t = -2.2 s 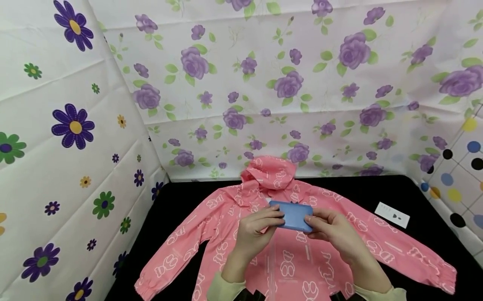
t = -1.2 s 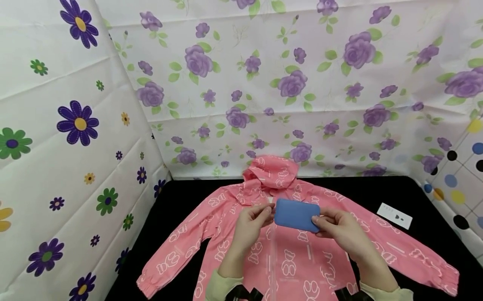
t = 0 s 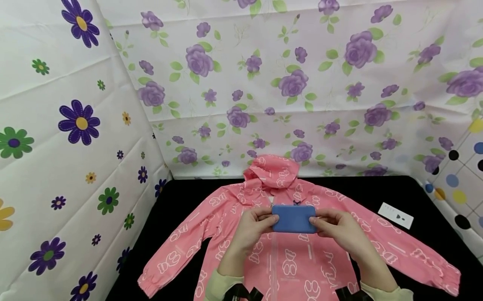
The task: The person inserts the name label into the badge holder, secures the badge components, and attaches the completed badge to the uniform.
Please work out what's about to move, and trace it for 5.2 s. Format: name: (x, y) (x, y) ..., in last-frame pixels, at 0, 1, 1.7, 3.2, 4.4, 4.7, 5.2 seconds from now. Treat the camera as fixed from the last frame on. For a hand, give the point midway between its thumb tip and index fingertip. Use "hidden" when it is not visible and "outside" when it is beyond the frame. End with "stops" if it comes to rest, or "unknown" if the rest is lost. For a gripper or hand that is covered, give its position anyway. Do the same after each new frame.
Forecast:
blue badge back cover: (294, 219) (295, 220) (296, 220) (296, 219) (305, 215) (306, 215) (311, 215)
right hand: (305, 214) (306, 219) (306, 219) (307, 217) (314, 211) (316, 209) (321, 208)

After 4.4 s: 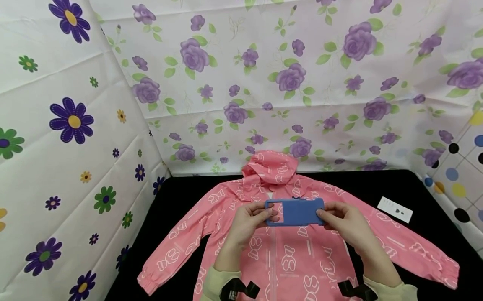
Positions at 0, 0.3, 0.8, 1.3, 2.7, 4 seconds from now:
blue badge back cover: (303, 212) (305, 212) (310, 211) (314, 210) (315, 229) (310, 234)
right hand: (313, 208) (315, 206) (320, 204) (323, 203) (320, 222) (318, 229)

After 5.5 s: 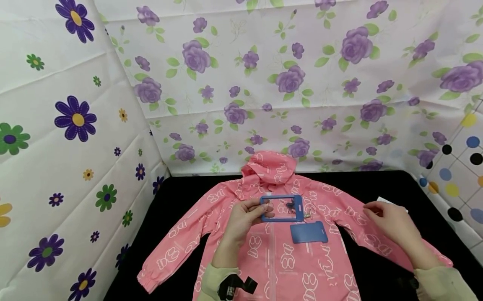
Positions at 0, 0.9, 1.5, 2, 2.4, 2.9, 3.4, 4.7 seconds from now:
right hand: (357, 209) (385, 212) (386, 213) (387, 213) (389, 212) (389, 212) (394, 211) (381, 204)

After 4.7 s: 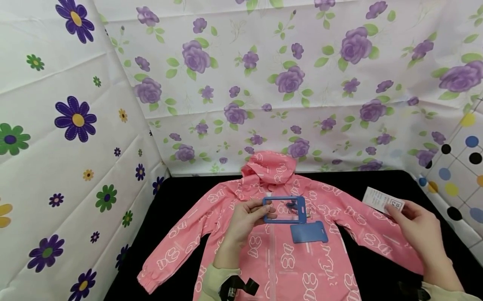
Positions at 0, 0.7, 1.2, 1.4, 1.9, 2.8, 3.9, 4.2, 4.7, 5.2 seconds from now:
white name label card: (383, 201) (347, 196) (325, 201) (318, 206) (318, 209) (314, 212) (311, 212) (310, 211) (307, 213) (301, 214)
right hand: (381, 204) (346, 194) (325, 196) (320, 200) (319, 202) (315, 202) (311, 203) (310, 203) (306, 204) (303, 206)

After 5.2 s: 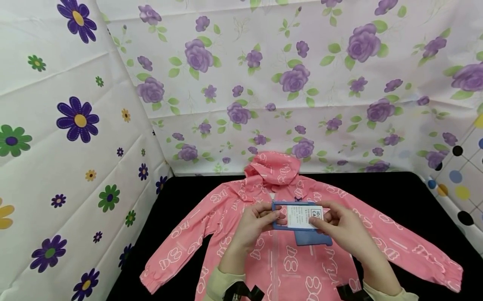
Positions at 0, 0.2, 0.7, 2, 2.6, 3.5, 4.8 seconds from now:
white name label card: (305, 217) (303, 218) (299, 218) (295, 218) (291, 216) (287, 213) (286, 212)
right hand: (307, 209) (304, 210) (305, 210) (308, 221) (317, 210) (318, 227) (316, 229)

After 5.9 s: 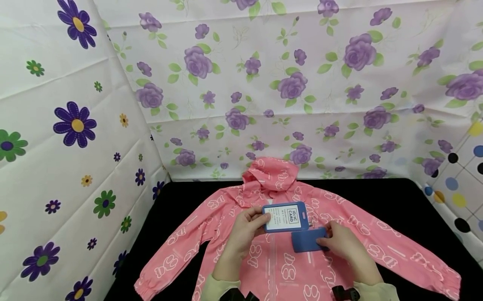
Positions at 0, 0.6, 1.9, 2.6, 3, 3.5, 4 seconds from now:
blue badge back cover: (310, 240) (311, 239) (316, 225) (332, 201) (331, 204) (320, 212) (318, 214)
right hand: (316, 233) (316, 228) (321, 213) (342, 196) (341, 198) (330, 201) (327, 202)

